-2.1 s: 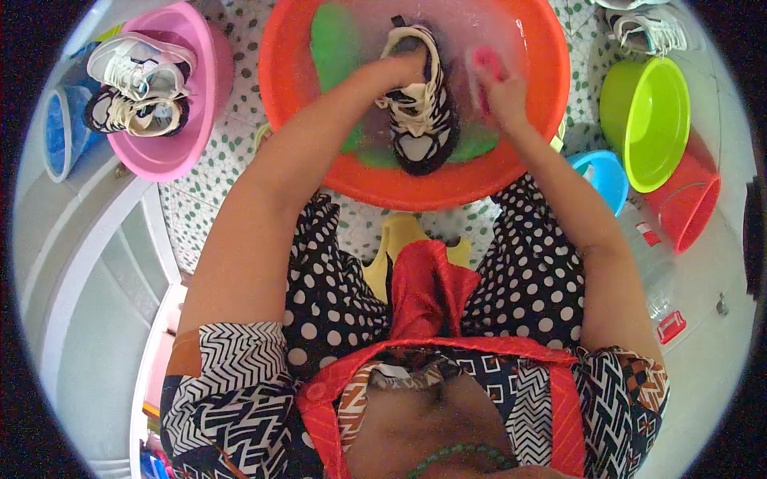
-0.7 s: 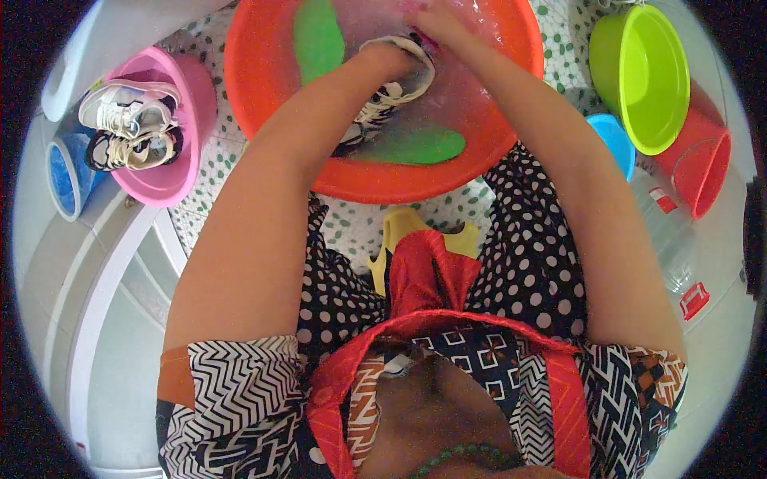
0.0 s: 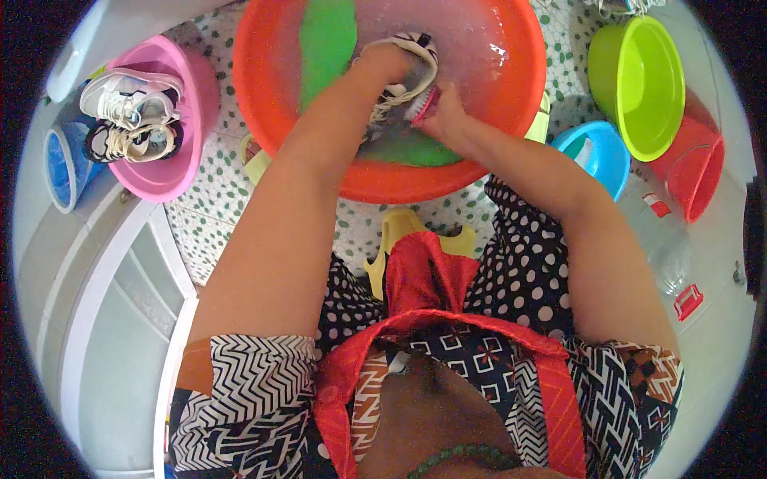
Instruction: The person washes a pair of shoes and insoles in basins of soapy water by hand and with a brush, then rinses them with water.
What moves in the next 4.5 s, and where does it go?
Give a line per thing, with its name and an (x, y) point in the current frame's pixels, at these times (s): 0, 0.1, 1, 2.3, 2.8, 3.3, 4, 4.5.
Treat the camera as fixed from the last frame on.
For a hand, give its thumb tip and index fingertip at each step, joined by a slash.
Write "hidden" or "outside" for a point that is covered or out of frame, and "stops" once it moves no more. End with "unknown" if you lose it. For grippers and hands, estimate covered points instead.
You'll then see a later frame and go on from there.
black and cream sneaker: (398, 81) (398, 82) (377, 71) (345, 69) (364, 64) (364, 64) (370, 68) (396, 47)
pink scrub brush: (422, 105) (428, 99) (459, 45) (399, 89) (442, 128) (438, 48) (420, 76) (415, 46)
left hand: (412, 61)/(409, 53) (418, 62)/(411, 54) (451, 80)/(442, 71) (350, 56)/(396, 63) (405, 71)/(408, 89) (420, 89)/(400, 92) (376, 63)/(379, 52) outside
right hand: (435, 77)/(419, 73) (438, 70)/(419, 63) (446, 63)/(446, 18) (384, 88)/(386, 61) (435, 110)/(437, 102) (419, 43)/(430, 24) (421, 87)/(431, 48) (413, 62)/(396, 40)

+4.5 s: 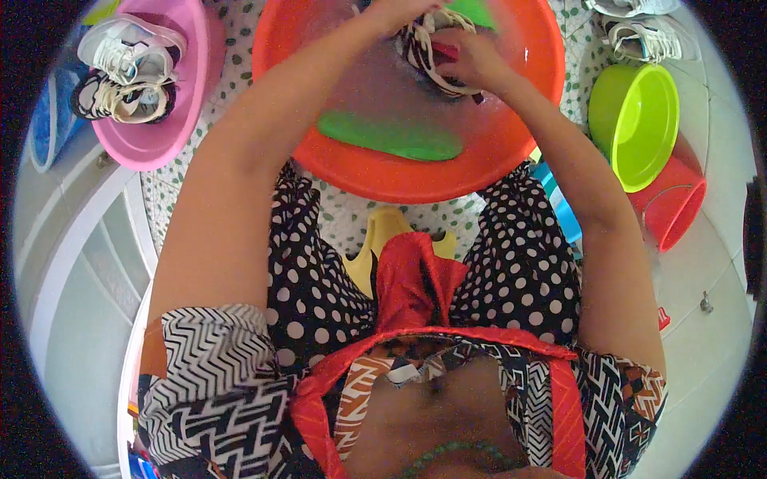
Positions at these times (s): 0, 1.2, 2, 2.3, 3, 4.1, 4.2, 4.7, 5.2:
black and cream sneaker: (429, 48) (415, 74) (417, 56) (408, 59) (403, 50) (389, 59) stops
pink scrub brush: (445, 51) hidden hidden (419, 92) (426, 74) hidden hidden (411, 82) (430, 82)
left hand: outside/(452, 1) (392, 55)/(425, 76) (445, 78)/(443, 59) (432, 66)/(431, 53) (360, 11)/(360, 10) (362, 31)/(398, 45) (367, 33)/(402, 48) (366, 32)/(390, 42) (377, 36)/(379, 30)
right hand: (439, 67)/(427, 41) (425, 100)/(425, 92) (423, 102)/(426, 88) (416, 98)/(414, 77) (414, 78)/(414, 60) (407, 91)/(402, 82) (417, 74)/(418, 66) (423, 101)/(413, 95) (429, 64)/(412, 61)

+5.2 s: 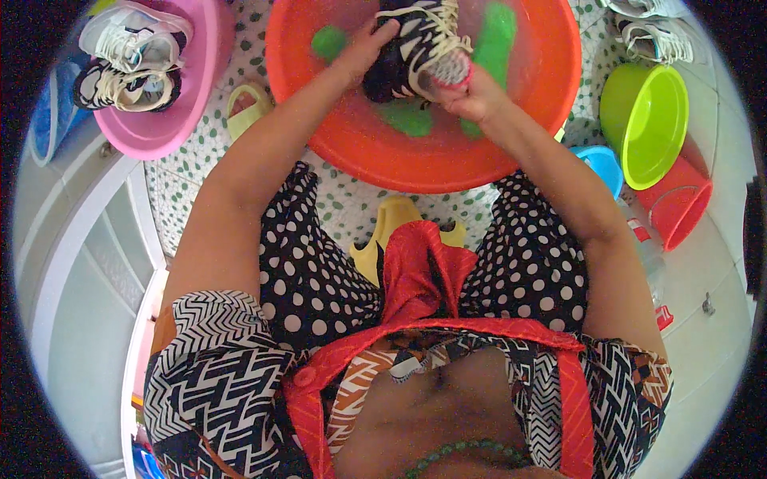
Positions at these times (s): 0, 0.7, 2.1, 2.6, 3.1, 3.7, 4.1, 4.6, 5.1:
black and cream sneaker: (413, 50) (410, 50) (429, 36) (431, 15) (420, 2) outside outside (404, 35) (403, 57)
pink scrub brush: (452, 74) hidden (478, 74) (480, 70) (483, 66) (540, 53) (508, 49) (507, 56) (486, 36)
left hand: (400, 24)/(399, 18) (396, 7)/(408, 24) (440, 29)/outside (433, 37)/outside (424, 15)/outside outside outside (373, 19)/(396, 30) (376, 37)/(398, 45)
right hand: (451, 56)/(435, 52) (449, 70)/(437, 63) (478, 90)/(469, 69) (469, 98)/(461, 82) (474, 77)/(461, 57) (510, 46)/(504, 28) (492, 50)/(484, 38) (464, 72)/(469, 52) (455, 69)/(452, 47)

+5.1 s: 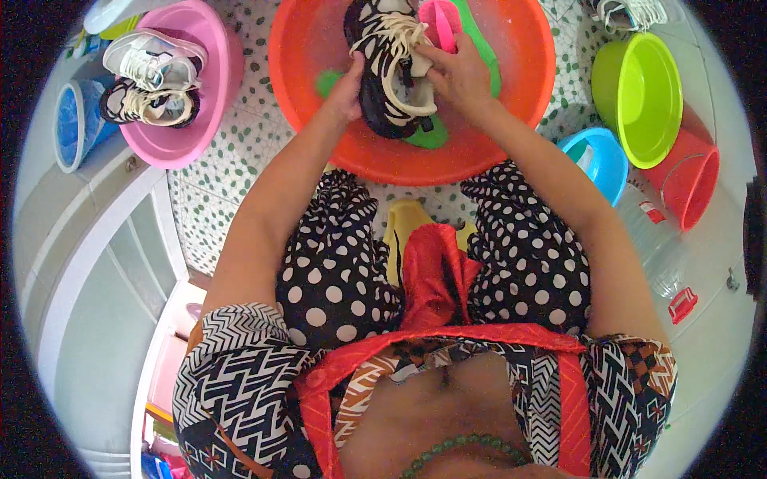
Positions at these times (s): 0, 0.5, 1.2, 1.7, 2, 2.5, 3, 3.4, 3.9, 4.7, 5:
black and cream sneaker: (389, 66) (401, 61) (408, 62) (399, 70) (410, 72) (387, 59) (416, 58) (406, 42) (377, 42) (385, 11) outside
pink scrub brush: (440, 26) (440, 19) (451, 19) (377, 28) (426, 12) (474, 39) stops
left hand: (360, 51)/(385, 57) (380, 49)/(359, 17) (386, 19)/(384, 21) (376, 32)/(388, 30) (407, 46)/(411, 51) (395, 29)/(391, 25) (432, 30)/(433, 19) (423, 1)/outside (362, 29)/(366, 25) (430, 59)/(426, 52) outside
right hand: (433, 68)/(425, 47) (427, 45)/(427, 48) (443, 41)/(451, 6) (386, 54)/(393, 6) (422, 25)/outside (413, 85)/(420, 50) (442, 79)/(438, 66) (438, 69)/(442, 55) (401, 91)/(406, 73) outside/(388, 2) outside

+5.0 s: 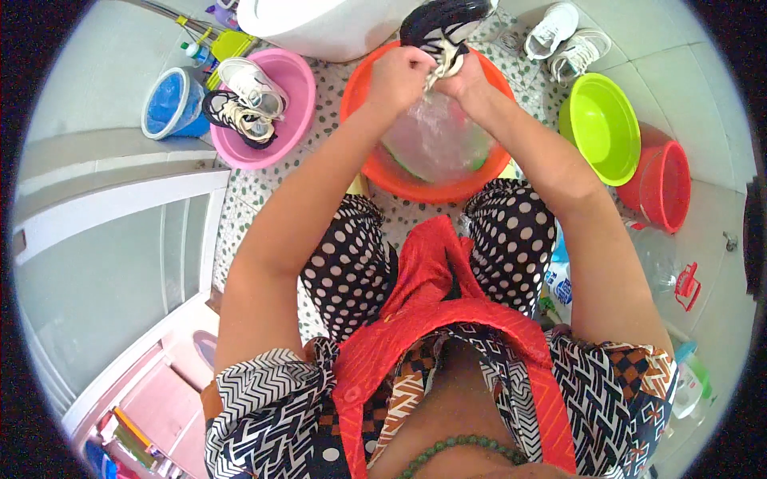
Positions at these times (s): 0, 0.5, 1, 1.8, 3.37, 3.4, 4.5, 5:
black and cream sneaker: (443, 30) (462, 45) (448, 52) (447, 79) (450, 79) (449, 79) stops
left hand: (426, 64)/(430, 64) (356, 63)/(388, 58) (406, 73)/(413, 49) unknown
right hand: (452, 34)/(428, 30) (485, 37)/(441, 21) (493, 30)/(466, 28) (526, 39)/(502, 30) (523, 39)/(496, 28) (522, 39)/(496, 28) (520, 38)/(493, 27) (517, 38)/(488, 26)

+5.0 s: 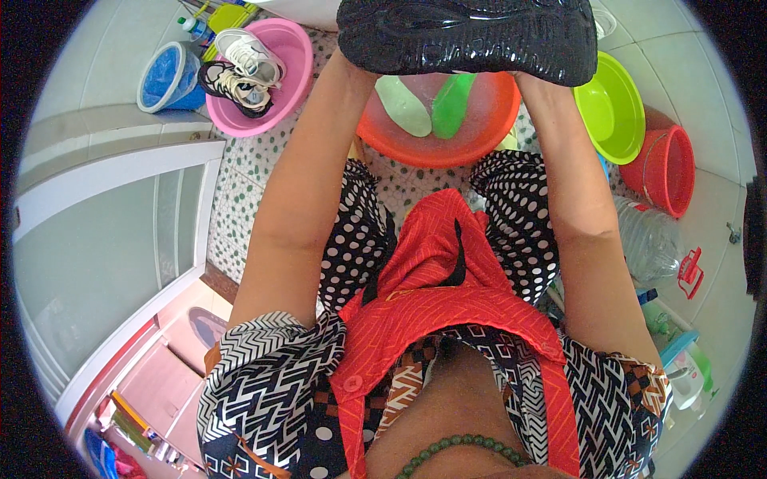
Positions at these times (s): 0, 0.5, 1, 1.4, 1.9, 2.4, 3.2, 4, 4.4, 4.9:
black and cream sneaker: (466, 36) (465, 34) (453, 18) (349, 14) (259, 56) (265, 58) (274, 64) (232, 92) (236, 112) (233, 110)
right hand: (546, 6)/outside (542, 3)/outside outside (383, 6)/(373, 9) (293, 51)/(274, 51) (291, 66)/(282, 72) (298, 76)/(290, 78) (265, 83)/(268, 89) (245, 101)/(265, 108) (292, 84)/(301, 82)

